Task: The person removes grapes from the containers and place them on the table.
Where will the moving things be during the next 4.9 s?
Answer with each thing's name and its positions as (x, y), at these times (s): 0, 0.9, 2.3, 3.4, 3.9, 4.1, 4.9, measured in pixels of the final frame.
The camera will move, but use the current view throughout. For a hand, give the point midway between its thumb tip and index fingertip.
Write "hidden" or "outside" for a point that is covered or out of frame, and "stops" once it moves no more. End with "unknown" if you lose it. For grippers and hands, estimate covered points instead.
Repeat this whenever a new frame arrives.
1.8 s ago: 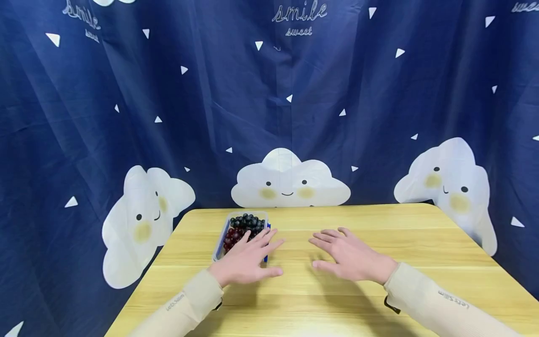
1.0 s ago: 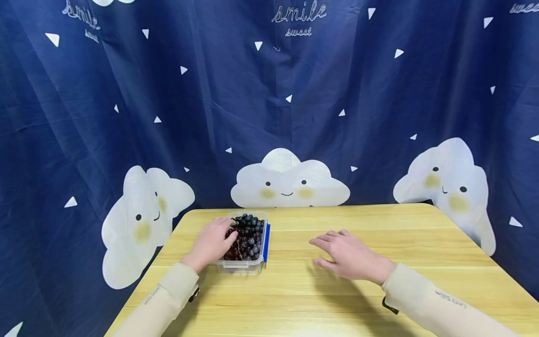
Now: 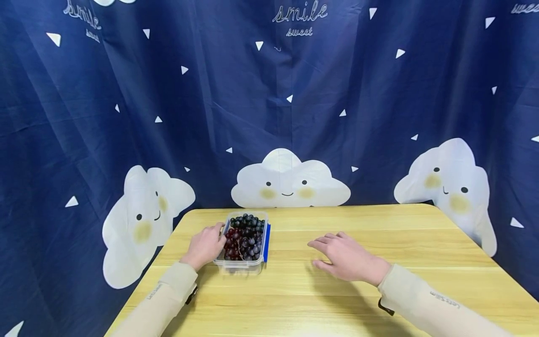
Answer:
clear plastic container with blue latches: (243, 241) (243, 241) (244, 241) (250, 245) (255, 247) (257, 248) (265, 253)
bunch of black grapes: (247, 222) (247, 222) (247, 222) (253, 226) (257, 226) (259, 227) (267, 230)
left hand: (221, 230) (222, 230) (223, 231) (228, 234) (232, 236) (234, 237) (241, 242)
right hand: (310, 255) (280, 241) (260, 232) (267, 235) (271, 238) (273, 238) (281, 242)

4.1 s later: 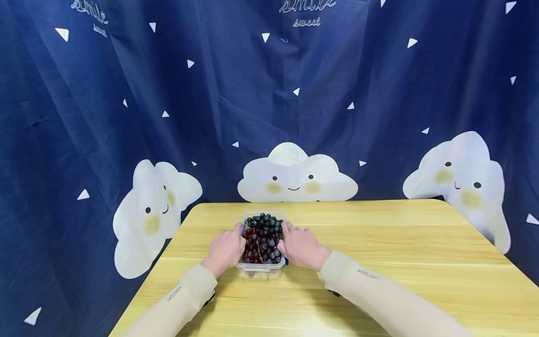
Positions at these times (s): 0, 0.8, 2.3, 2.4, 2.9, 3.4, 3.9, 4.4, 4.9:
clear plastic container with blue latches: (262, 242) (271, 248) (278, 251) (278, 251) (279, 252) stops
bunch of black grapes: (264, 222) (272, 225) (280, 228) stops
left hand: (240, 232) (247, 236) (255, 239) (255, 239) (256, 243) (257, 246) (257, 245) (257, 243) (259, 238)
right hand: (279, 233) (286, 237) (296, 241) (296, 241) (297, 242) stops

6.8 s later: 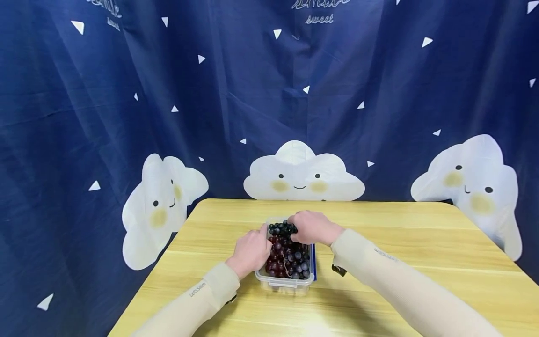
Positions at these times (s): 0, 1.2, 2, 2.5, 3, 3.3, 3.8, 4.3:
right hand: (289, 231) (283, 234) (281, 229) stops

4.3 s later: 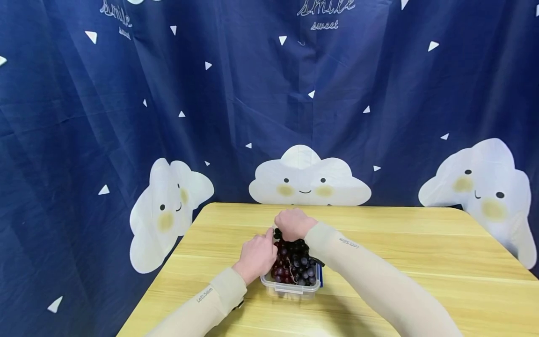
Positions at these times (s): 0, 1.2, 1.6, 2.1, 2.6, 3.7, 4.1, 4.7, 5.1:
bunch of black grapes: (292, 240) (293, 239) (293, 239) (293, 240) (293, 238) (295, 233) (296, 231) (300, 224) (307, 220)
right hand: (286, 232) (279, 232) (277, 235) (280, 237) (280, 236) (280, 228) (280, 224) (284, 214) (291, 208)

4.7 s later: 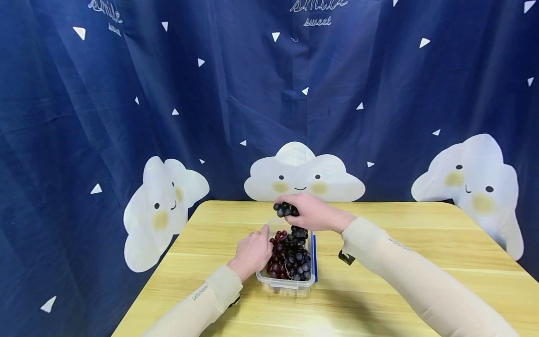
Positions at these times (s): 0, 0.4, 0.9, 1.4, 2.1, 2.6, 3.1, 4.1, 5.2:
bunch of black grapes: (295, 221) (301, 217) (315, 216) (334, 222) (346, 235) (356, 247) (352, 246) (341, 241) (338, 245)
right hand: (278, 211) (285, 205) (300, 202) (319, 207) (334, 219) (343, 230) (339, 229) (327, 222) (324, 232)

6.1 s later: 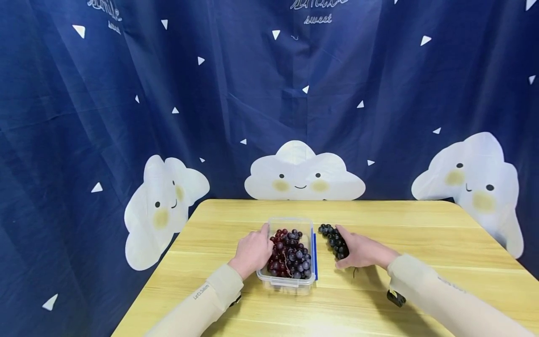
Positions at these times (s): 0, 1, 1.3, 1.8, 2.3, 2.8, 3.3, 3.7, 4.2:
bunch of black grapes: (336, 242) (336, 243) (334, 243) (331, 245) (329, 246) stops
right hand: (335, 246) (336, 249) (335, 249) (330, 251) (328, 252) (328, 254) (326, 255) (325, 247) (324, 241)

